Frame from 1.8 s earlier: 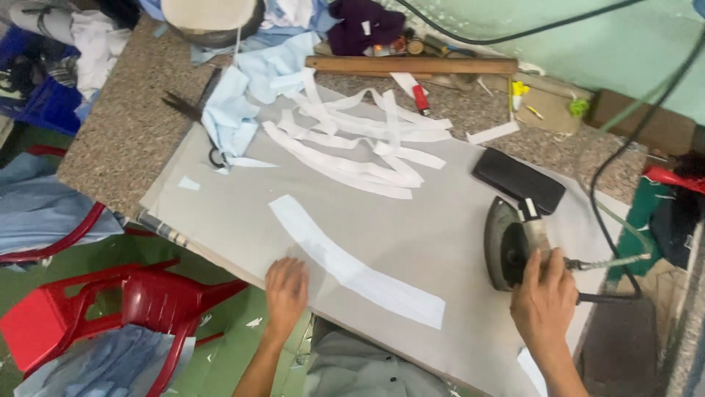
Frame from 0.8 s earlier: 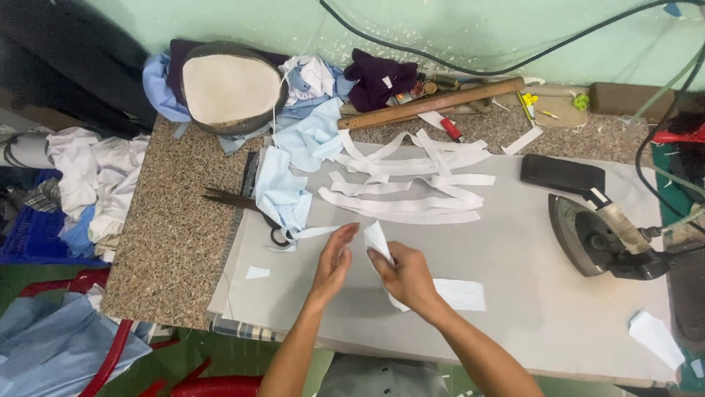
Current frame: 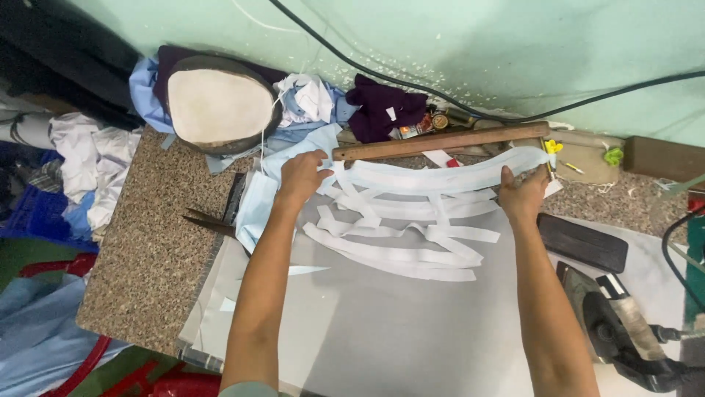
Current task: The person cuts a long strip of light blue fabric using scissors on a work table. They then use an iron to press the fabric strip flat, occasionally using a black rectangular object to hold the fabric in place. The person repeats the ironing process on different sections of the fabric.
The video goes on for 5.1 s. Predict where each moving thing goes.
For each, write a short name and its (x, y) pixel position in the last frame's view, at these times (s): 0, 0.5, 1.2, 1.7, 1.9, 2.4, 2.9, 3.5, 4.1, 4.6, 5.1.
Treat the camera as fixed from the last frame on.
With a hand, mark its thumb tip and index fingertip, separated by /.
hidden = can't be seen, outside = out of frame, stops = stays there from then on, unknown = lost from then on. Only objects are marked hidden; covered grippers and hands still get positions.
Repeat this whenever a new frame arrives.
light blue striped fabric piece: (253, 215) (268, 229) (389, 343) (403, 338) (404, 338) (438, 359) (453, 387) (454, 389) (448, 316) (425, 328) (424, 326)
left hand: (330, 172)/(326, 157) (260, 232)/(257, 232) (263, 329)/(271, 335) (311, 356)/(304, 345) (368, 314)/(379, 305) (402, 346)/(401, 333) (384, 356)/(382, 348) (384, 367)/(383, 356) (325, 303)/(332, 300) (361, 378)/(351, 354) (408, 395)/(409, 378)
right hand: (506, 168)/(542, 168) (414, 295)/(428, 280) (523, 358)/(525, 348) (518, 377)/(516, 362) (459, 364)/(469, 341) (502, 386)/(503, 379) outside outside outside outside outside

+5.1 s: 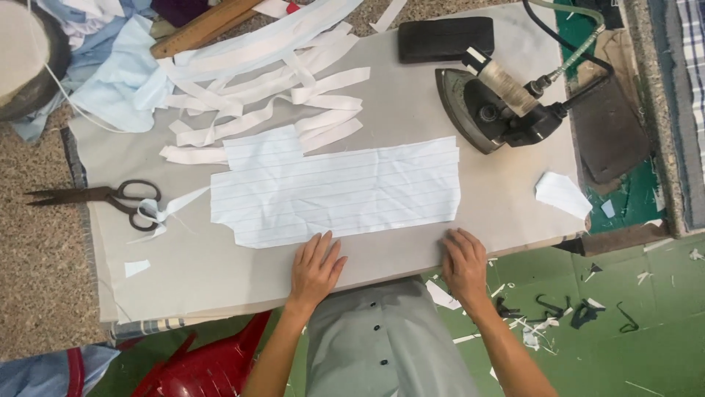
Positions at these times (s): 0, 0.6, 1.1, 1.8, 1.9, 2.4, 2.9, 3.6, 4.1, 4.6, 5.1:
steam iron: (492, 107) (492, 107) (492, 107) (492, 107) (492, 107) (492, 107) (492, 107) (492, 107) (496, 100) (484, 142) (513, 180)
light blue striped fabric piece: (336, 193) (283, 195) (272, 168) (278, 172) (276, 176) (335, 142) (341, 199) (335, 212) stops
small light blue fabric scrap: (167, 208) (167, 208) (137, 294) (123, 332) (125, 329) stops
left hand: (345, 259)/(340, 245) (445, 255)/(445, 235) (134, 326)/(98, 346) (117, 346)/(94, 373) (131, 330)/(100, 339) (176, 197)/(186, 170) (230, 257)/(238, 243) (316, 225)/(298, 200) (322, 221)/(302, 194) (408, 117)/(399, 80) (442, 71)/(439, 31)
right hand: (447, 249)/(443, 240) (324, 160)/(332, 154) (356, 138)/(374, 144) (358, 147)/(368, 150) (354, 156)/(365, 158) (477, 101)/(488, 113) (448, 216)/(462, 202) (355, 228)/(349, 210) (494, 130)/(502, 109) (491, 122)/(499, 120) (525, 169)/(534, 163)

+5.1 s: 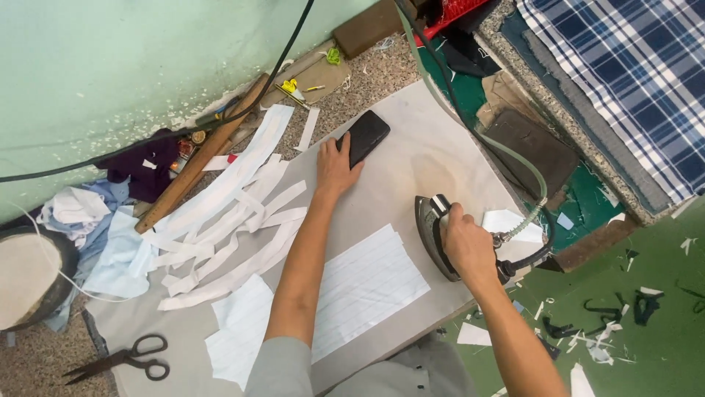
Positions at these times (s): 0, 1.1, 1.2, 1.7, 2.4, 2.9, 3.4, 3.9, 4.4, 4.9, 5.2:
steam iron: (449, 236) (367, 286) (325, 314) (304, 334) (385, 286) (393, 279) (276, 351) outside (305, 337) (411, 249) (435, 231)
black rectangular block: (362, 138) (229, 348) (230, 348) (235, 353) (236, 352) (230, 351) outside outside outside (282, 357) (352, 258)
left hand: (362, 161)/(347, 133) (248, 353)/(228, 350) (242, 346)/(226, 345) (229, 351)/(221, 341) (229, 352)/(221, 342) (245, 353)/(218, 346) outside outside outside (298, 372)/(274, 356) (367, 272)/(363, 247)
right hand: (449, 228)/(456, 219) (351, 290)/(371, 263) (308, 327)/(329, 311) (272, 341)/(290, 332) (365, 267)/(388, 267) (372, 266)/(395, 255) (240, 359)/(267, 332) outside (268, 339)/(294, 329) (389, 233)/(413, 235) (416, 217)/(437, 209)

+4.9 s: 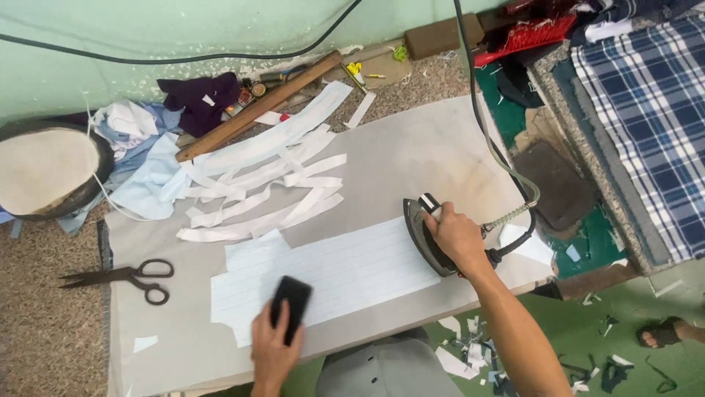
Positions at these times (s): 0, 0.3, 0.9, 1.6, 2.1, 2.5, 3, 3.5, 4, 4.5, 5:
steam iron: (437, 236) (463, 225) (439, 183) stops
black rectangular block: (290, 308) (374, 236) (384, 146) stops
white interfacing strip: hidden hidden hidden (281, 218) (281, 218) (277, 223) (276, 235) (307, 327) (262, 250) (270, 206) (270, 206)
white interfacing strip: hidden hidden hidden hidden hidden hidden hidden (299, 230) (284, 242) (269, 254) (320, 292)
left hand: (301, 326)/(286, 303) (387, 251)/(389, 227) (395, 240)/(387, 217) (298, 298)/(283, 276) (226, 303)/(201, 293) (222, 301)/(195, 293) (241, 310)/(235, 298) (270, 314)/(294, 300) (204, 247)/(227, 235) (274, 293)/(282, 285) (258, 287)/(264, 282)
right hand: (425, 213)/(444, 221) (454, 204)/(472, 203) (422, 161)/(441, 159) (367, 250)/(365, 231) (292, 241)/(287, 236) (281, 220)/(280, 212) (277, 229)/(283, 228) (330, 326)/(330, 322) (331, 227)/(327, 207) (301, 261)/(305, 257) (369, 299)/(371, 306)

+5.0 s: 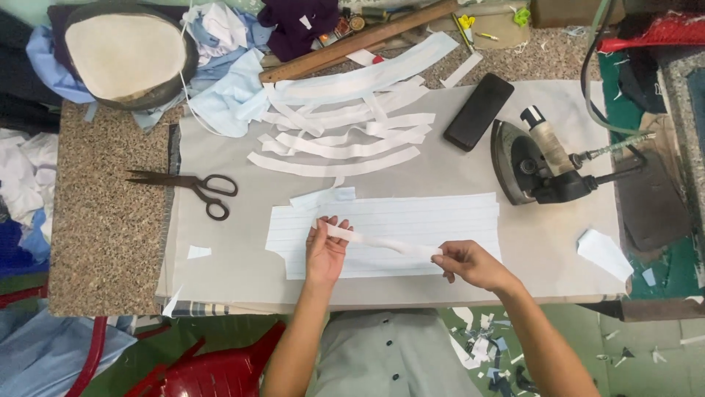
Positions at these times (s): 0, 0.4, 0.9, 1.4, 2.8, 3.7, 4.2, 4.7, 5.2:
steam iron: (534, 163) (534, 163) (534, 163) (534, 163) (532, 158) (552, 206) (552, 206) (552, 206) (547, 204)
left hand: (319, 222)/(326, 219) (305, 245)/(309, 244) (307, 262)/(296, 249) (365, 271)/(346, 243) (446, 277)/(444, 246) (452, 271)/(443, 242) (367, 262)/(351, 235) (443, 276)/(426, 246) (465, 273)/(446, 241)
right hand: (435, 261)/(435, 269) (468, 250)/(472, 264) (450, 257)/(461, 242) (447, 272)/(449, 243) (527, 146)/(547, 133) (454, 271)/(456, 244) (452, 270)/(451, 240) (542, 241)/(564, 219) (551, 243)/(576, 217)

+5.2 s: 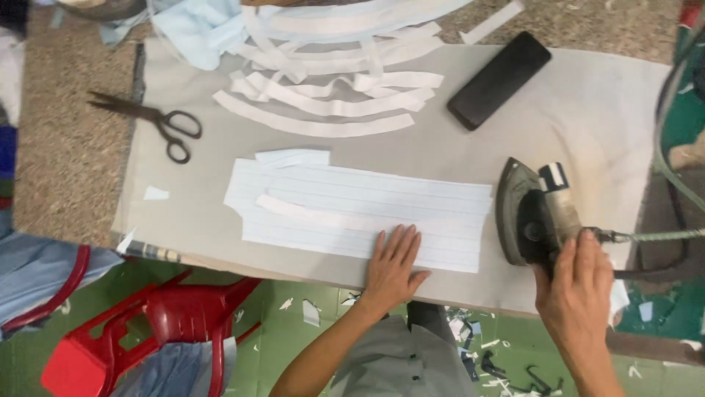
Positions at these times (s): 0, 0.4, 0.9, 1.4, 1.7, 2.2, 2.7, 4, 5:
steam iron: (540, 218) (539, 219) (536, 256) (501, 238) (471, 223) (479, 222) (480, 223) (470, 231) (562, 216)
black rectangular block: (499, 81) (499, 81) (499, 81) (499, 81) (499, 81) (499, 81) (496, 84) (341, 217) (485, 162)
left hand: (431, 272)/(419, 233) (437, 267)/(417, 227) (440, 267)/(421, 225) (441, 265)/(423, 226) (439, 262)/(422, 224) (436, 155)/(423, 119) (469, 127)/(469, 89) (343, 241)/(332, 206) (414, 188)/(401, 166)
right hand: (531, 264)/(571, 241) (535, 202)/(565, 189) (534, 253)/(555, 241) (491, 234)/(517, 219) (456, 215)/(480, 208) (458, 213)/(479, 219) (460, 212)/(480, 220) (464, 229)/(488, 201) (564, 226)/(569, 184)

